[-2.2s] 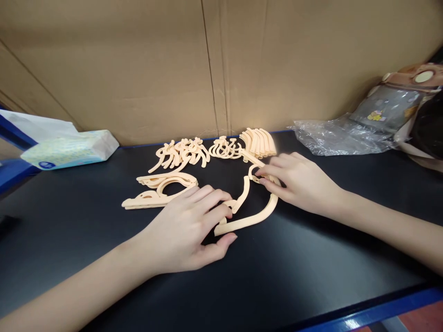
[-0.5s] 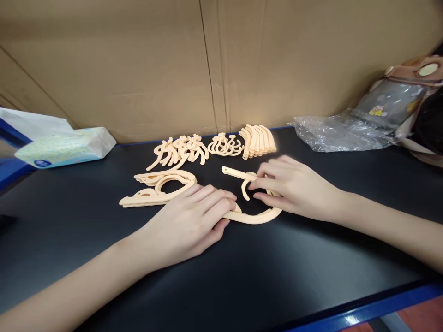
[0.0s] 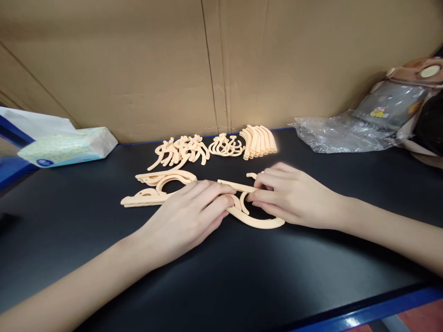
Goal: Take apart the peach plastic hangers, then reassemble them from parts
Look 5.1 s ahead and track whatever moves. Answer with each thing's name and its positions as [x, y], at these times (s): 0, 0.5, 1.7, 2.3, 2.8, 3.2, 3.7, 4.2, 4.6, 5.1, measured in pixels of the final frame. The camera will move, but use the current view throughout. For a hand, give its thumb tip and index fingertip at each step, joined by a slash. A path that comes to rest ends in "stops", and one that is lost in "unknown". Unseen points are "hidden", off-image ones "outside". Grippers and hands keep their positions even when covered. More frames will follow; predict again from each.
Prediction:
peach folding plastic hanger: [248, 205] [243, 212] [220, 216] [220, 215] [221, 213] [233, 214] [233, 209] [233, 207] [232, 202] [231, 201]
small peach hanger clip: [255, 176] [255, 176] [255, 176] [255, 176] [265, 177] [263, 180] [263, 173] [263, 182] [264, 174] [265, 183]
left hand: [224, 209]/[230, 207] [217, 200]/[224, 194] [217, 199]/[224, 197] [216, 202]/[220, 203] [217, 199]/[223, 198] [241, 236]/[235, 227] [235, 223]/[232, 225] [234, 219]/[230, 222] [233, 215]/[228, 218] [231, 213]/[228, 215]
right hand: [258, 199]/[255, 203] [251, 218]/[248, 210] [252, 225]/[248, 219] [258, 202]/[251, 194] [259, 183]/[259, 176] [263, 182]/[265, 184] [263, 181]/[261, 180] [259, 185]/[258, 186] [262, 179]/[261, 177] [260, 187]/[260, 193]

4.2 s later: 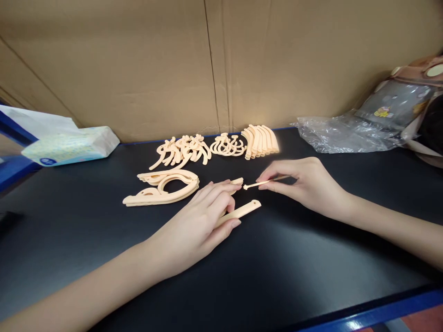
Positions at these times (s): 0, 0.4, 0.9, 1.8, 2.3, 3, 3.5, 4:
peach folding plastic hanger: [235, 207] [234, 202] [233, 201] [237, 203] [239, 205] [241, 209] [242, 213] [229, 219]
small peach hanger clip: [266, 182] [267, 174] [268, 183] [268, 193] [270, 200] [271, 208] [276, 213] [273, 226]
left hand: [236, 219]/[232, 222] [235, 215]/[230, 218] [233, 213]/[230, 215] [232, 216]/[238, 212] [233, 220]/[233, 227] [235, 223]/[236, 227] [238, 227]/[234, 228] [227, 211]/[234, 204]
right hand: [261, 185]/[260, 186] [264, 179]/[263, 177] [263, 187]/[262, 193] [258, 206]/[277, 207] [262, 206]/[272, 206] [261, 209]/[276, 206] [264, 215]/[279, 213] [273, 232]/[277, 232]

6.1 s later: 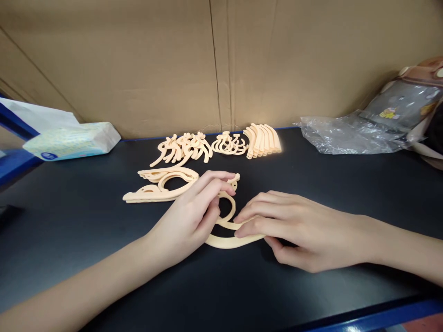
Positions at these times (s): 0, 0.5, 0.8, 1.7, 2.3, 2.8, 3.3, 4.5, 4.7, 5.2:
peach folding plastic hanger: [226, 219] [233, 221] [233, 221] [248, 221] [256, 223] [245, 218] [240, 199] [240, 201] [240, 201] [232, 192]
small peach hanger clip: [233, 226] [234, 232] [237, 232] [234, 209] [234, 217] [228, 226] [223, 211] [222, 212] [222, 212] [213, 204]
left hand: [214, 200]/[234, 198] [213, 203]/[240, 205] [216, 202]/[240, 207] [222, 212]/[243, 202] [238, 236]/[248, 194] [237, 237]/[244, 187] [233, 222]/[240, 182] [232, 223]/[237, 185] [233, 224]/[238, 185] [223, 215]/[232, 171]
right hand: [271, 237]/[242, 242] [274, 225]/[244, 234] [274, 218]/[245, 230] [267, 199]/[257, 203] [262, 202]/[258, 201] [262, 189]/[261, 186] [261, 195]/[277, 204] [260, 199]/[276, 207] [260, 199]/[276, 207] [270, 165]/[265, 195]

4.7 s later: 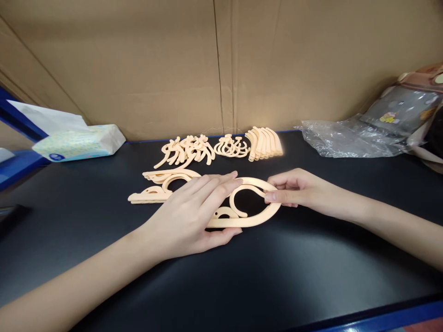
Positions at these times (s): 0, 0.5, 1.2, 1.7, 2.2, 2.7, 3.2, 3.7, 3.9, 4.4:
peach folding plastic hanger: [242, 202] [235, 193] [159, 176] [168, 181] stops
small peach hanger clip: [226, 212] [217, 204] hidden hidden hidden hidden hidden hidden hidden hidden
left hand: [236, 225]/[242, 186] [226, 215]/[235, 173] [157, 188]/[161, 155] [160, 192]/[169, 160] [161, 193]/[172, 162] [163, 193]/[173, 162] [146, 198]/[157, 156] [143, 197]/[153, 159] stops
right hand: [262, 199]/[278, 208] [272, 167]/[268, 196] [262, 187]/[260, 198] [262, 189]/[261, 199] [262, 189]/[261, 199] [262, 189]/[261, 199] stops

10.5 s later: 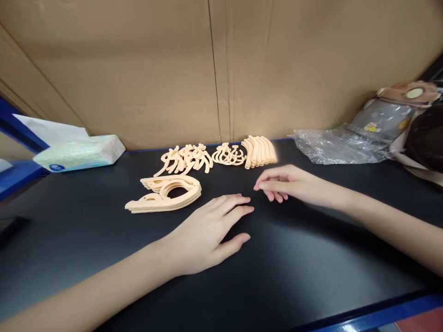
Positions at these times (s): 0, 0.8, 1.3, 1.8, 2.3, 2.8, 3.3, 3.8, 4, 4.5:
pair of curved peach hanger arms: hidden [271, 150] [275, 149] [281, 161] [256, 209] [258, 224] [262, 227] stops
left hand: [247, 239]/[257, 215] [244, 230]/[256, 211] [244, 229]/[256, 211] [239, 217]/[247, 201] [238, 214]/[237, 209] [240, 229]/[235, 225] [240, 231]/[235, 223] [239, 229]/[239, 223] [243, 235]/[240, 221] [228, 172]/[226, 170]
right hand: [258, 185]/[256, 192] [264, 143]/[274, 131] [269, 144]/[275, 133] [272, 154]/[267, 145] [254, 211]/[248, 207] [253, 227]/[250, 223] [259, 192]/[256, 193] [257, 195]/[259, 197] [258, 196]/[258, 198] [255, 199]/[260, 202]

